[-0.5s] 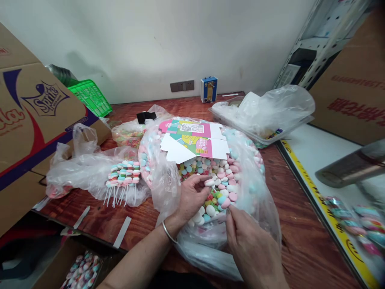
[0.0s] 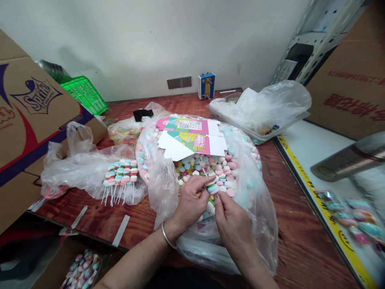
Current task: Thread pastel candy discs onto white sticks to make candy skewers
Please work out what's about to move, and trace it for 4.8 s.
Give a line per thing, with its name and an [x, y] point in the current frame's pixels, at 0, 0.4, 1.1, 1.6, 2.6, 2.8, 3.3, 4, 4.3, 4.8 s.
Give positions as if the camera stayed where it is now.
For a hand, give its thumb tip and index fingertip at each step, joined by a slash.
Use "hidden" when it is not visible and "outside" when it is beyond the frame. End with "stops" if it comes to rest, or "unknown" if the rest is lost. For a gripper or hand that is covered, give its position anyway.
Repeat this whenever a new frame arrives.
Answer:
candy skewer on white stick: [212, 189] [228, 189] [223, 205] [223, 200] [225, 206] [225, 206] [222, 207] [214, 202] [232, 183] [237, 186]
left hand: [206, 188]/[217, 177] [196, 180]/[201, 179] [206, 186]/[208, 184] [206, 185]/[213, 182] [208, 185]/[210, 185] [214, 185]/[208, 185] [216, 190]/[210, 188] [213, 185]/[221, 199] [213, 180]/[217, 176] [217, 183]/[226, 179]
right hand: [216, 195]/[212, 202] [235, 202]/[230, 202] [234, 216]/[230, 215] [231, 211]/[225, 210] [235, 220]/[227, 216] [234, 221]/[226, 215] [232, 223]/[226, 215] [216, 210]/[207, 212] [229, 194]/[226, 196] [236, 195]/[233, 195]

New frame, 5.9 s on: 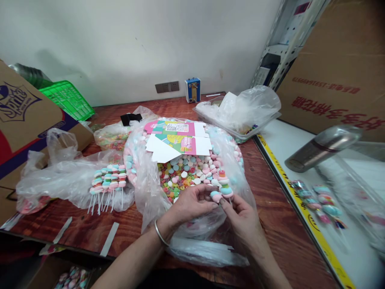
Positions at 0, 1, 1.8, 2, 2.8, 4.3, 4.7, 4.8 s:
candy skewer on white stick: [225, 186] [215, 204] [207, 194] [207, 192] [198, 195] [152, 213] [93, 164] [107, 173]
blue and pink candy disc: [216, 196] [199, 181] [205, 188] [206, 188] [197, 191] hidden hidden hidden
blue-topped candy disc: hidden hidden hidden hidden [189, 181] [146, 196] [93, 157] [107, 167]
left hand: [223, 203]/[222, 191] [202, 185]/[202, 176] [192, 187]/[198, 173] [179, 179]/[183, 179] [186, 176]/[189, 174] [155, 203]/[161, 181] [104, 160]/[99, 155] [110, 165]/[107, 164]
right hand: [219, 197]/[215, 189] [223, 219]/[216, 221] [211, 206]/[205, 203] [210, 203]/[205, 201] [205, 209]/[201, 206] unknown

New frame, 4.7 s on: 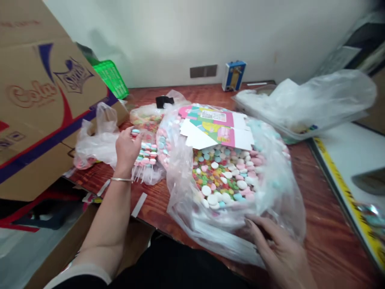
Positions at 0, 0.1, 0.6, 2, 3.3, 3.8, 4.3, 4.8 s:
candy skewer on white stick: [136, 138] [144, 149] hidden hidden hidden hidden hidden hidden
candy skewer on white stick: hidden hidden hidden [266, 181] [252, 184] [252, 182] [251, 183] [252, 188]
blue-topped candy disc: [136, 132] [144, 144] hidden hidden hidden hidden hidden hidden
left hand: [145, 136]/[140, 131] [146, 142]/[144, 141] [172, 162]/[175, 150] [244, 178]/[249, 180] [249, 181]/[247, 175] [245, 178]/[240, 168] [247, 180]/[241, 172] [245, 183]/[242, 172]
right hand: [250, 226]/[245, 220] [245, 232]/[239, 230] [244, 240]/[234, 235] [262, 185]/[256, 189] [255, 185]/[252, 172] [261, 206]/[256, 188] [261, 207]/[256, 190] [262, 212]/[256, 194]

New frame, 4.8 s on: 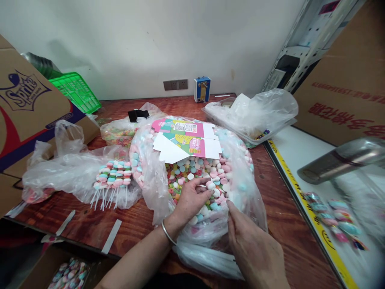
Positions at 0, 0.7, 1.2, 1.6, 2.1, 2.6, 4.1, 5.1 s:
candy skewer on white stick: [223, 195] [220, 198] [214, 193] [196, 188] [191, 187] [203, 193] [208, 197] [205, 197]
white and pink candy disc: [211, 185] [215, 190] [215, 193] [196, 188] [191, 187] [204, 194] [209, 199] [205, 198]
small green gummy candy: hidden hidden hidden hidden hidden [189, 178] [207, 191] hidden
left hand: [216, 192]/[212, 181] [217, 196]/[220, 187] [186, 182]/[190, 181] [184, 183]/[185, 182] [184, 183]/[185, 183] [190, 178]/[186, 177] [208, 194]/[204, 181] [201, 184]/[202, 180]
right hand: [233, 218]/[227, 201] [229, 217]/[223, 204] [215, 201]/[214, 203] [202, 194]/[198, 201] [197, 194]/[194, 199] [209, 202]/[206, 198] [209, 205]/[202, 203] [213, 213]/[206, 203]

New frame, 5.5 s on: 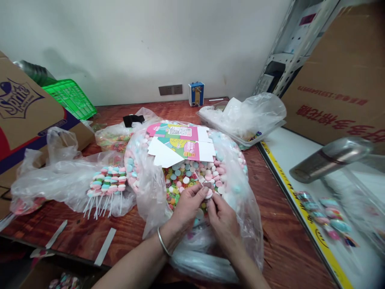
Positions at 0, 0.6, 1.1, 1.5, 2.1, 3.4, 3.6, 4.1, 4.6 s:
candy skewer on white stick: [206, 191] [215, 178] [227, 183] [221, 189] [219, 203] [212, 199] stops
white and pink candy disc: [208, 193] [215, 178] [227, 185] [222, 191] [221, 205] [214, 200] stops
white and pink candy disc: hidden [205, 177] [213, 189] [203, 183] [203, 183] hidden hidden hidden hidden
left hand: [210, 187]/[215, 185] [207, 175]/[207, 176] [215, 185]/[215, 185] [209, 183]/[205, 179] [206, 187]/[205, 178] [192, 183]/[193, 185] [194, 183]/[196, 184] [190, 178]/[195, 179] [197, 180]/[198, 177]
right hand: [211, 198]/[206, 200] [215, 185]/[213, 187] [217, 188]/[212, 184] [224, 199]/[217, 194] [227, 214]/[224, 215] [219, 207]/[216, 208] stops

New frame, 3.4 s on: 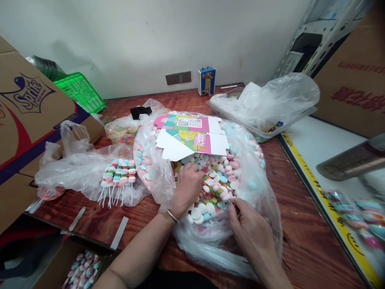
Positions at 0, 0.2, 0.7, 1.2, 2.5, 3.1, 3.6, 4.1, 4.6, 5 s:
candy skewer on white stick: [224, 194] [224, 194] [226, 193] [225, 193] [224, 198] [224, 194] [226, 197] [235, 201] [225, 209] [225, 207]
white and pink candy disc: [226, 196] [226, 196] [228, 196] [228, 195] [227, 201] [227, 198] [230, 202] [239, 208] [230, 214] [229, 213]
white and pink candy disc: hidden hidden hidden hidden hidden [224, 193] [224, 193] [232, 195] hidden hidden
small red gummy candy: hidden hidden hidden [207, 173] [210, 178] [214, 179] [218, 180] hidden hidden hidden
left hand: [202, 177]/[203, 179] [205, 177]/[207, 179] [200, 172]/[205, 173] [208, 175]/[209, 171] [210, 180]/[210, 177] [214, 175]/[214, 175] [221, 182]/[221, 179] [201, 193]/[201, 197] [212, 188]/[207, 188] [219, 193]/[212, 186]
right hand: [232, 203]/[228, 203] [231, 203]/[229, 203] [234, 203]/[230, 202] [234, 203]/[230, 202] [233, 209]/[228, 210] [232, 210]/[226, 202] [234, 212]/[226, 204] [243, 218]/[236, 212] [238, 226]/[230, 218] [236, 227]/[228, 221]

